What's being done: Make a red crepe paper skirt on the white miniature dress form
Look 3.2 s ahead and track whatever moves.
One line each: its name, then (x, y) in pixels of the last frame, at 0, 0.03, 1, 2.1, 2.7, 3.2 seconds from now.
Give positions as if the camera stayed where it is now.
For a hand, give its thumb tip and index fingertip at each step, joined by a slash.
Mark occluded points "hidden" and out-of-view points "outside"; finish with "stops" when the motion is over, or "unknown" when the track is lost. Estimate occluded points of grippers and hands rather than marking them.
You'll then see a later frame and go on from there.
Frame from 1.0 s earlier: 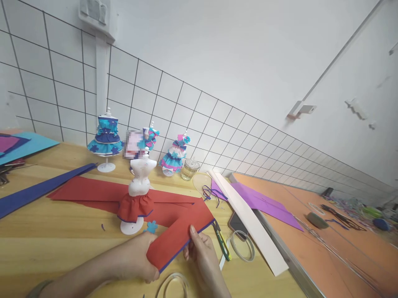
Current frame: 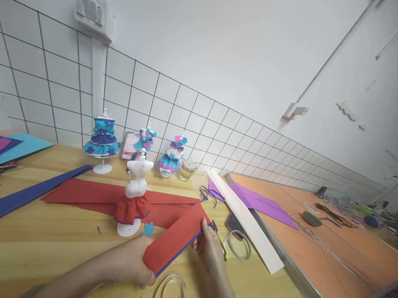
red crepe paper piece with blue trim: (177, 238) (177, 238) (176, 235) (187, 213) stops
right hand: (204, 219)/(199, 237) (205, 219)/(199, 237) (174, 247)/(169, 263) (185, 230)/(175, 237) (184, 232)/(176, 239) (183, 233)/(176, 240)

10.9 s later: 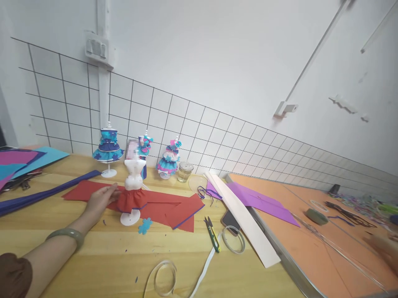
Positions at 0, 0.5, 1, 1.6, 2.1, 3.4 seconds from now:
pale pink crepe paper strip: (243, 215) (243, 215) (243, 215) (236, 208) (245, 211) (170, 237)
left hand: (117, 184)/(120, 184) (118, 185)/(120, 186) (121, 186)/(120, 188) (119, 186)/(118, 188) (112, 183)/(111, 187) (148, 248)/(169, 223)

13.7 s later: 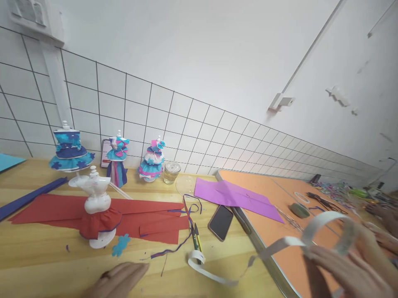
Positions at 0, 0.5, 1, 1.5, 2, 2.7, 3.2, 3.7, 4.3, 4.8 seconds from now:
yellow-green and black thread snips: (196, 238) (196, 238) (196, 238) (203, 236) (222, 260) (209, 276) (225, 269) (240, 263) (252, 277) (252, 277)
thin white tape roll: hidden hidden hidden hidden (216, 265) (216, 265) (216, 265) (216, 265) (178, 258) (180, 251)
loose coil of white tape: hidden hidden (211, 279) (206, 275) (200, 279) (196, 284) (176, 291) stops
short piece of white tape: hidden hidden hidden hidden hidden hidden (186, 268) (184, 254) (171, 234) hidden

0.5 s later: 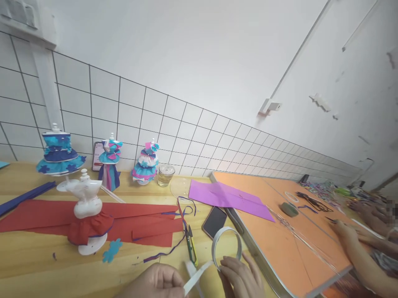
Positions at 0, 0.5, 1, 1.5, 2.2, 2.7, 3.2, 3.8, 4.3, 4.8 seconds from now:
yellow-green and black thread snips: (191, 245) (191, 245) (196, 238) (214, 261) (202, 277) (218, 270) (232, 263) (242, 274) stops
thin white tape roll: hidden hidden hidden (208, 265) (208, 265) (208, 265) (208, 265) (171, 261) (173, 253) (194, 263)
loose coil of white tape: hidden (199, 274) (194, 271) (189, 275) (184, 279) (165, 286) stops
thin blue-purple paper ribbon: (170, 251) (170, 251) (170, 251) (170, 251) (170, 251) (170, 251) (170, 251) (170, 251) (163, 244) (152, 241)
short piece of white tape: hidden hidden hidden hidden hidden (179, 270) (177, 256) (163, 235) hidden hidden

